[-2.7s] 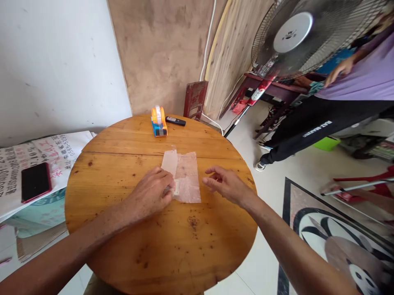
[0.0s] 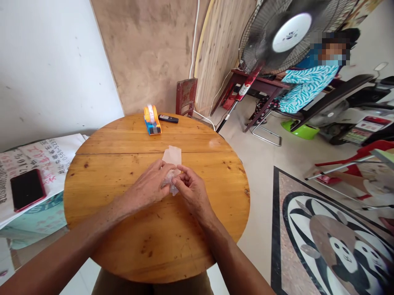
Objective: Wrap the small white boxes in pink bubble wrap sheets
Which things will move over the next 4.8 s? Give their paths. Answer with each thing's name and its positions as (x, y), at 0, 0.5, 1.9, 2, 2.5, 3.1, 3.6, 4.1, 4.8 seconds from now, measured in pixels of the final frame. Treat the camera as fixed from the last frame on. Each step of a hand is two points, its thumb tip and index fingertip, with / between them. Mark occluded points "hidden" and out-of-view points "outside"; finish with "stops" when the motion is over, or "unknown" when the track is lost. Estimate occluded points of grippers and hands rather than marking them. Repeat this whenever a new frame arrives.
pink bubble wrap sheet: (172, 167) (172, 167) (172, 169) (172, 169) (173, 167) (173, 165) (170, 173) (168, 189) (168, 179)
left hand: (167, 183)/(176, 171) (168, 183)/(174, 165) (170, 182)/(175, 177) (170, 182)/(175, 178) (169, 182)/(174, 178) (168, 182)/(174, 178) (168, 180)/(161, 164) (170, 187)/(165, 181) (165, 183)/(166, 178)
right hand: (173, 179)/(175, 166) (176, 185)/(171, 168) (178, 169)/(173, 171) (182, 163)/(180, 161) (171, 157)/(174, 158) (171, 155)/(172, 155) (172, 173)/(173, 175) (176, 190)/(168, 184) (171, 185)/(168, 178)

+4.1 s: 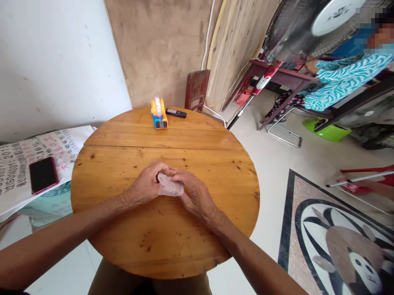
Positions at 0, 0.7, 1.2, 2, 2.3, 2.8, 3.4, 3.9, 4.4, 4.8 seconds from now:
pink bubble wrap sheet: (171, 185) (171, 175) (174, 168) (174, 169) (175, 169) (174, 169) (171, 169) (170, 169) stops
left hand: (173, 184)/(168, 178) (168, 179)/(169, 174) (177, 175)/(177, 158) (176, 174)/(177, 159) (177, 174)/(177, 159) (176, 175)/(177, 163) (174, 168)/(174, 164) (170, 166)/(173, 160) (170, 161)/(174, 160) (169, 160)/(173, 161)
right hand: (179, 187)/(170, 180) (174, 182)/(172, 175) (181, 163)/(180, 154) (178, 154)/(175, 144) (184, 163)/(179, 143) (176, 146)/(178, 142) (172, 154)/(175, 155) (171, 157)/(173, 159) (174, 159)/(168, 158) (176, 165)/(165, 164)

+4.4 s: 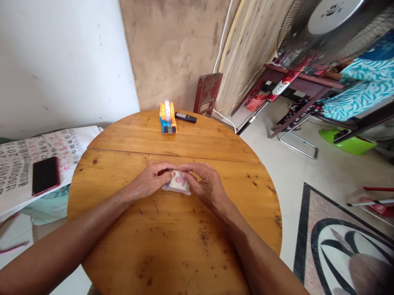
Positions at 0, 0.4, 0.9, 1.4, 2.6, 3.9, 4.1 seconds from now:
left hand: (177, 174)/(182, 172) (177, 173)/(180, 173) (176, 173)/(179, 172) (176, 173)/(179, 171) (176, 173)/(179, 172) (175, 174)/(179, 180) (174, 175)/(180, 179)
right hand: (182, 173)/(176, 171) (184, 179)/(172, 177) (183, 180)/(175, 178) (184, 181)/(175, 181) (183, 179)/(174, 175) (185, 178)/(177, 176) (188, 177)/(181, 175)

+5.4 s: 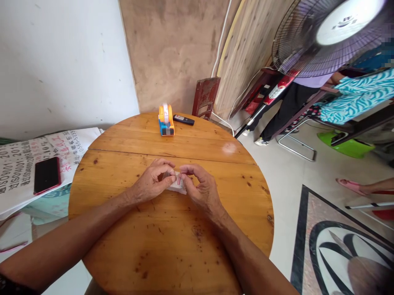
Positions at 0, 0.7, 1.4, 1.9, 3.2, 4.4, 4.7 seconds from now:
pink bubble wrap sheet: (177, 182) (174, 178) (174, 181) (182, 183) (181, 176) (177, 172) (174, 169)
small white box with red print: (177, 182) (174, 179) (175, 183) (180, 190) (172, 190) stops
left hand: (175, 177)/(174, 180) (163, 179)/(170, 155) (174, 184)/(176, 159) (177, 201)/(180, 162) (161, 162)/(166, 153) (168, 175)/(165, 155) (153, 162)/(156, 157)
right hand: (184, 175)/(180, 172) (180, 191)/(176, 176) (182, 175)/(180, 178) (204, 158)/(201, 163) (201, 156)/(202, 165) (193, 160)/(194, 164) (197, 160)/(200, 164)

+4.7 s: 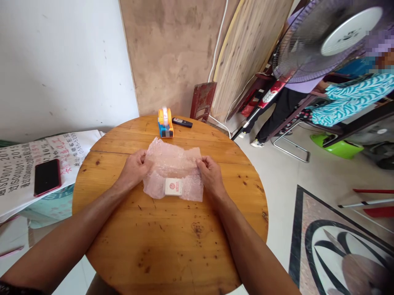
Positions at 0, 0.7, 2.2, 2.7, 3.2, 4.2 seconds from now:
pink bubble wrap sheet: (174, 170) (175, 172) (165, 184) (164, 183) (165, 182) (174, 185)
small white box with red print: (174, 188) (174, 188) (230, 176) stops
left hand: (155, 163)/(156, 158) (156, 179)/(165, 162) (169, 200)/(177, 171) unknown
right hand: (196, 161)/(199, 165) (184, 180)/(182, 166) (229, 176)/(232, 160) (134, 195)/(142, 191) (193, 174)/(194, 185) (190, 179)/(193, 167)

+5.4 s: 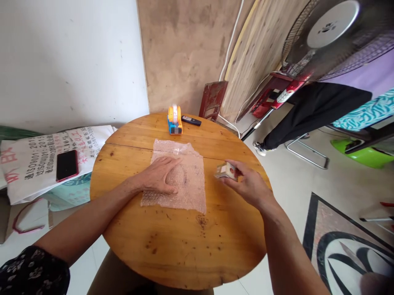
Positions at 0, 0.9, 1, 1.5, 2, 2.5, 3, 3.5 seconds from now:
pink bubble wrap sheet: (177, 176) (177, 176) (177, 176) (177, 176) (178, 174) (181, 161) (180, 161) (181, 172)
small white box with red print: (227, 171) (178, 172) (178, 173) (179, 173) (181, 172) (184, 172) (184, 171) (182, 176)
left hand: (176, 192)/(182, 160) (165, 179)/(178, 153) (164, 178)/(178, 153) (161, 174)/(175, 157) (162, 203)/(166, 204) (173, 170)/(170, 171) (179, 170)/(174, 171) (177, 172)/(172, 174)
right hand: (221, 176)/(222, 162) (180, 180)/(177, 163) (181, 181)/(177, 163) (180, 183)/(178, 162) (182, 182)/(178, 163) (195, 174)/(190, 157) (188, 170)/(193, 173) (188, 174)/(194, 176)

